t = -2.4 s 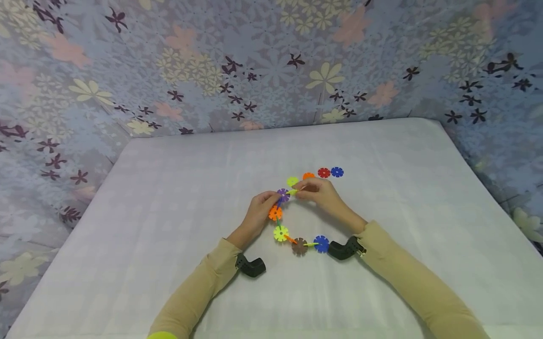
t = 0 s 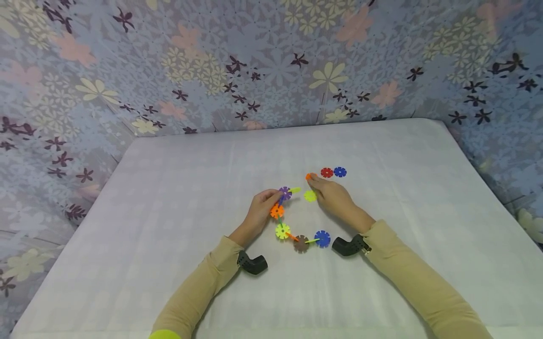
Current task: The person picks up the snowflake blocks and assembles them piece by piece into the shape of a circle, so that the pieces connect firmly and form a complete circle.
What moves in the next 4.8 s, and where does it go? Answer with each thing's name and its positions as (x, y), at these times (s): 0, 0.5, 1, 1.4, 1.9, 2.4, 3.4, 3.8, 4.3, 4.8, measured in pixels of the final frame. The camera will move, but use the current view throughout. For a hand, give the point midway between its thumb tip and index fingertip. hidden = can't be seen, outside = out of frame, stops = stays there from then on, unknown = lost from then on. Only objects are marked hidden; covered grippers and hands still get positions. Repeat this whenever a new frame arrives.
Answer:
multicolored snowflake block chain: (277, 212) (278, 212) (278, 213) (279, 213) (278, 215) (278, 227) (277, 230) stops
orange snowflake block: (311, 177) (317, 188) (309, 191) (309, 190) (306, 195) (297, 194) (289, 192) stops
red snowflake block: (327, 172) (327, 172) (327, 172) (327, 172) (327, 172) (327, 172) (327, 172) (327, 179) (305, 189) (302, 192)
right hand: (316, 184) (321, 187) (316, 189) (316, 188) (313, 192) (307, 190) (331, 174) (331, 178) (315, 188) (311, 192)

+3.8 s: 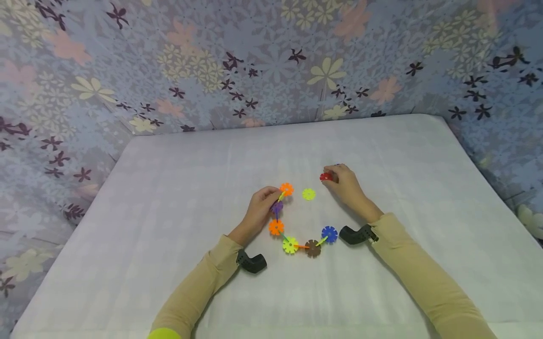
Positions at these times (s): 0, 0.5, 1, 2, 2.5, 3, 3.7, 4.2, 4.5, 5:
multicolored snowflake block chain: (277, 228) (277, 228) (276, 229) (276, 231) (276, 230) (276, 230) (276, 230) (276, 230) (276, 231) (282, 250)
orange snowflake block: (287, 189) (288, 192) (288, 193) (287, 193) (285, 191) (285, 192) (285, 192) (283, 192) (284, 193) (278, 210)
red snowflake block: (326, 176) (303, 187) (300, 190) (296, 189) (294, 189) (295, 189) (294, 189) (293, 189) (292, 189) (284, 201)
blue snowflake block: (338, 169) (338, 169) (338, 169) (338, 169) (334, 175) (316, 181) (303, 185) (302, 186) (302, 186) (292, 195)
right hand: (330, 176) (313, 186) (310, 189) (312, 183) (339, 174) (321, 180) (312, 184) (312, 188) (311, 187) (302, 192)

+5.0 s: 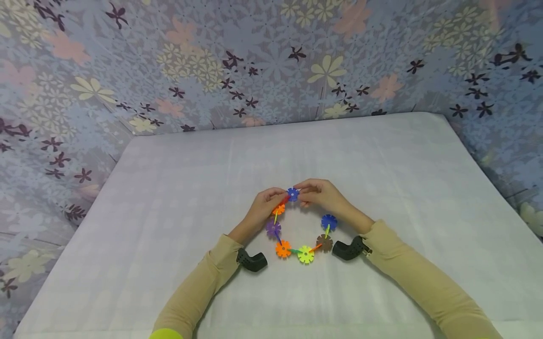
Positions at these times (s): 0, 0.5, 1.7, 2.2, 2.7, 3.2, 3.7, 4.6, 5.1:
multicolored snowflake block chain: (283, 250) (283, 249) (284, 249) (283, 251) (283, 249) (293, 244) stops
lime snowflake block: hidden (310, 193) (301, 195) stops
right hand: (303, 191) (315, 192) (310, 196) (305, 202) (336, 219) (321, 193) stops

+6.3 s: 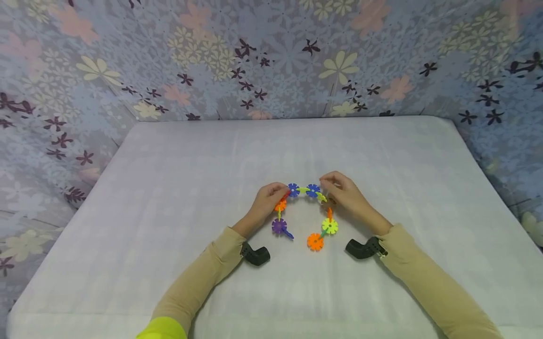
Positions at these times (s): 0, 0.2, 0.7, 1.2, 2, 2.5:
multicolored snowflake block chain: (316, 242) (316, 241) (306, 237) (304, 239) (302, 234) (306, 222)
right hand: (326, 184) (324, 214) (312, 237) (311, 239) (309, 235) (313, 222)

